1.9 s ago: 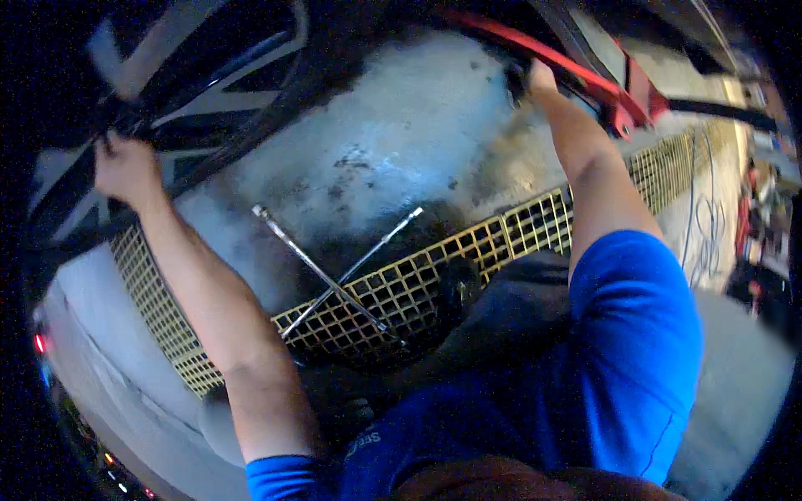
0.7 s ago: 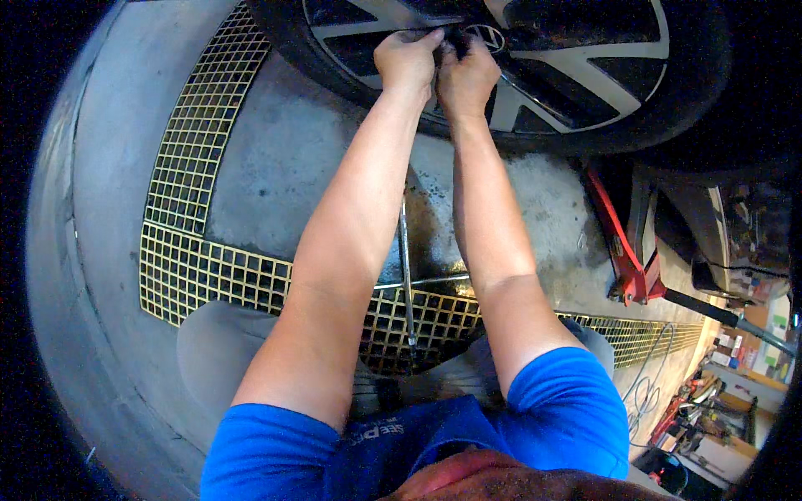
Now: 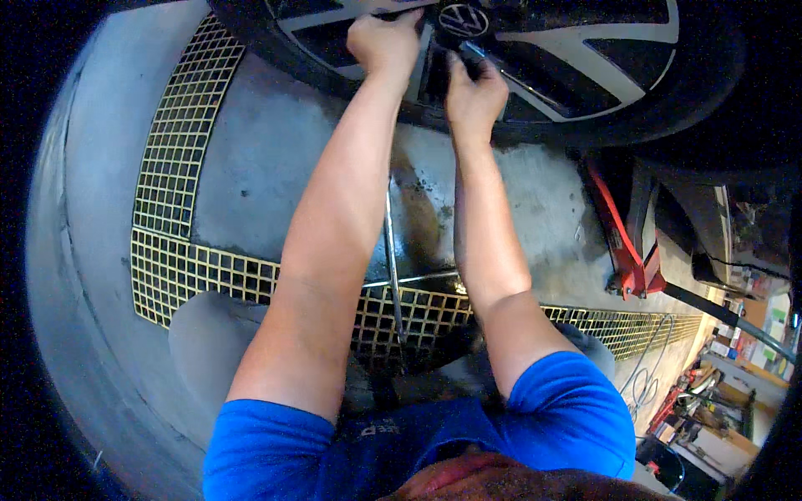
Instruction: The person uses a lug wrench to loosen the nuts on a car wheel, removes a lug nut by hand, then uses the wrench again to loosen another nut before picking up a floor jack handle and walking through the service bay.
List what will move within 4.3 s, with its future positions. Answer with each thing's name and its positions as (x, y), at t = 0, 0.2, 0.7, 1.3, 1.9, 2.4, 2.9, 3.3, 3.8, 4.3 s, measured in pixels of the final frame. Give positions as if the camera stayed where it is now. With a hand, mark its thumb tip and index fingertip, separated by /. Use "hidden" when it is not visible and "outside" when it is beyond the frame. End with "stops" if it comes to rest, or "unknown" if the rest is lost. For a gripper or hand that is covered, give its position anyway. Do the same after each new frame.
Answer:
left hand: (416, 13)/(399, 21) (426, 16)/(401, 16) (406, 26)/(413, 41) (430, 16)/(428, 18) (427, 11)/outside (444, 52)/(438, 29) (444, 55)/(437, 35) (457, 56)/(456, 67) (458, 48)/(470, 54) (443, 43)/(443, 75)
right hand: (452, 55)/(460, 53) (463, 59)/(469, 54) (433, 65)/(426, 27) (438, 61)/(431, 31) (448, 40)/(458, 2) (493, 68)/(515, 33) (483, 67)/(496, 51) (505, 61)/(524, 77) (501, 55)/(522, 69) (448, 250)/(476, 249)

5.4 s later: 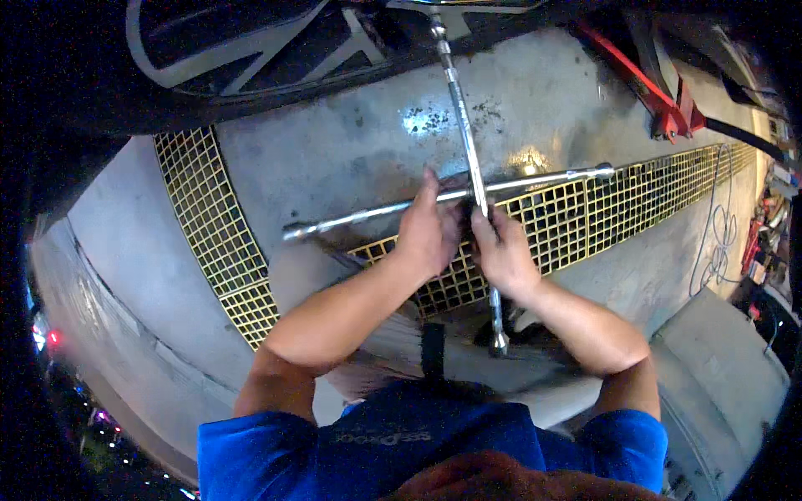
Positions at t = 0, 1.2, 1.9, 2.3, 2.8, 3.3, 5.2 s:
chrome cross lug wrench: (479, 190) (417, 161) (462, 158) (469, 152) (463, 158) (466, 152) (403, 173)
left hand: (425, 169)/(464, 175) (377, 152)/(411, 141) (427, 147)/(460, 140) (426, 136)/(459, 129) (421, 144)/(448, 140) (427, 132)/(453, 128) (371, 156)/(383, 147)
right hand: (475, 211)/(472, 219) (455, 264)/(452, 277) (495, 278)/(489, 294) (500, 271)/(490, 289) (489, 286)/(485, 300) (497, 282)/(490, 296) (452, 291)/(452, 310)

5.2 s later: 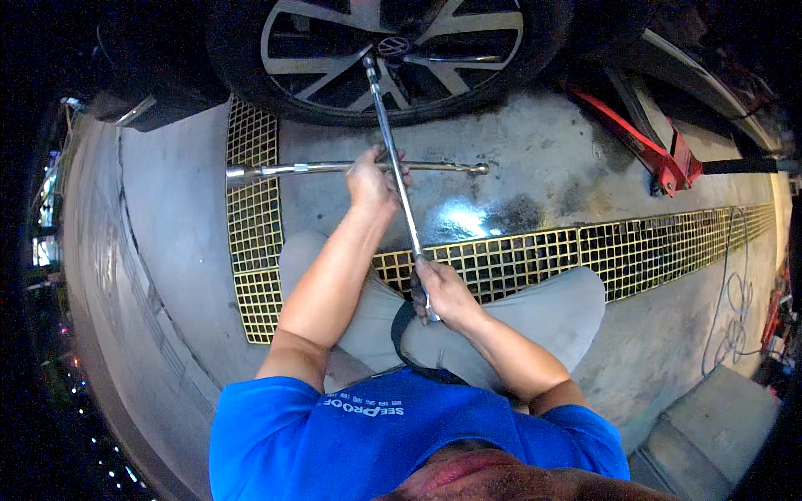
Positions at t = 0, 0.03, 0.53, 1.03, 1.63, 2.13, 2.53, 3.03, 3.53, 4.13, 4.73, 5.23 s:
chrome cross lug wrench: (395, 165) (392, 166) (379, 177) (444, 246) (496, 281) (509, 299) (673, 329) hidden hidden hidden hidden hidden
left hand: (375, 148)/(385, 148) (374, 148)/(384, 148) (359, 164)/(375, 160) (421, 220)/(436, 229) (479, 252)/(496, 269) (502, 281)/(504, 300) (678, 337)/(671, 328) unknown
right hand: (417, 263)/(417, 285) (416, 263)/(416, 285) (401, 272)/(398, 282) (442, 346)/(430, 369) (612, 215)/(617, 220) (568, 181)/(569, 184) (763, 349)/(757, 327) unknown

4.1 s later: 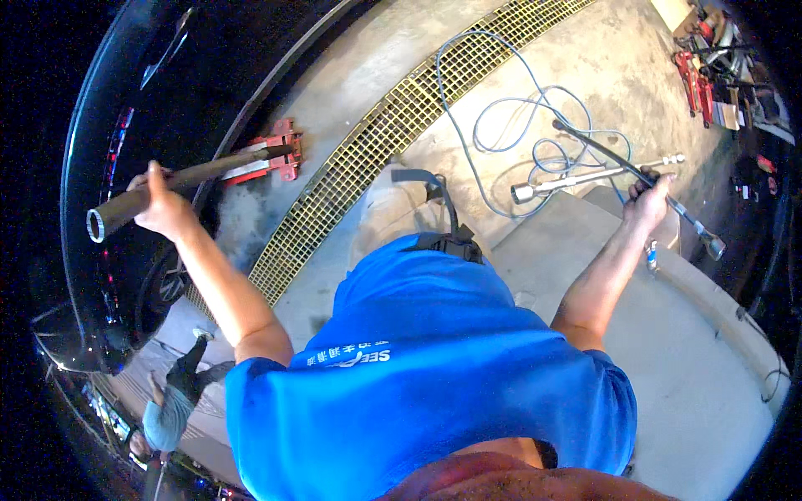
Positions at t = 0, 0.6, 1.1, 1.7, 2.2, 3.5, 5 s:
chrome cross lug wrench: (627, 168) (652, 135) (650, 80) (690, 73) (681, 15) outside (733, 83)
red floor jack with white plate and gray handle: (261, 157) (274, 92) (332, 86) (378, 60) outside (507, 17) (644, 15)
left hand: (153, 163)/(153, 172) (211, 123)/(202, 133) (284, 156)/(274, 168) (449, 51)/(441, 62) outside (559, 103)/(562, 120) outside
right hand: (671, 174)/(650, 173) (685, 129)/(666, 132) (683, 81)/(667, 83) (701, 57)/(690, 62) (700, 11)/(692, 16) outside (736, 78)/(732, 82)

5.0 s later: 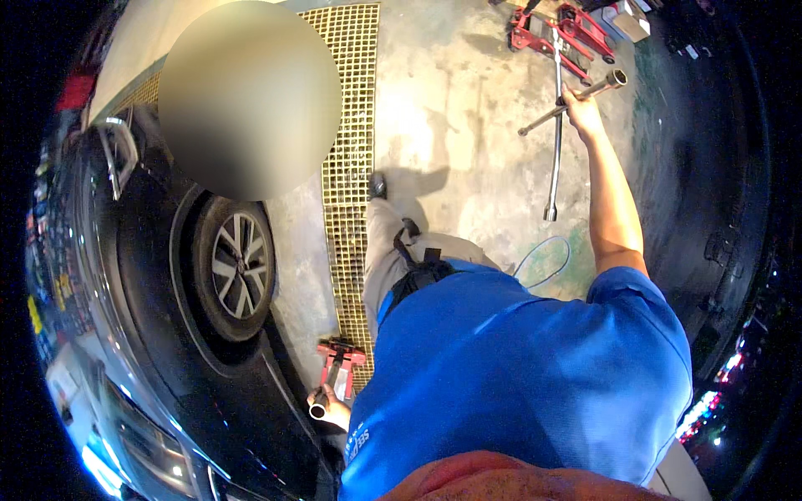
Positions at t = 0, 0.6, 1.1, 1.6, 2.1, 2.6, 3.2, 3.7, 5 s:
chrome cross lug wrench: (560, 108) (606, 110) (658, 94) (673, 30) outside outside outside outside hidden
red floor jack with white plate and gray handle: (336, 372) (326, 295) (360, 245) (402, 188) (478, 132) (561, 68) (591, 40) (591, 45) (536, 89)
left hand: (315, 384)/(315, 388) (295, 238)/(289, 244) (420, 126)/(409, 130) (518, 73)/(510, 74) (619, 41)/(614, 37) (698, 43)/(693, 39) (724, 32)/(719, 30) (720, 28)/(718, 29) (688, 183)/(687, 184)
right hand: (560, 85)/(558, 99) (613, 95)/(608, 107) (662, 85)/(657, 93) (680, 26)/(678, 33) outside outside outside outside (614, 64)/(613, 63)

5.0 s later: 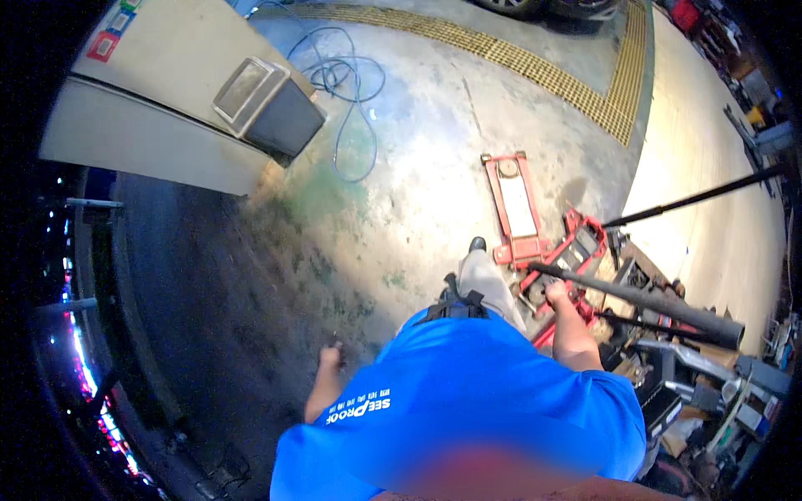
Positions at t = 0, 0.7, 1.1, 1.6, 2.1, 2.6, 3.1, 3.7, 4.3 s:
left hand: (334, 347)/(333, 348) (367, 197)/(365, 200) (361, 123)/(358, 128) (508, 13)/(505, 14) (510, 23)/(503, 24) (624, 38)/(619, 38) (678, 81)/(676, 79) (693, 102)/(690, 97) (686, 111)/(682, 108)
right hand: (535, 283)/(536, 288) (575, 196)/(577, 201) (597, 219)/(593, 231) (578, 195)/(580, 200) (638, 150)/(635, 151) (654, 175)/(652, 173) (660, 237)/(660, 235) (643, 268)/(642, 267) (641, 252)/(638, 252)

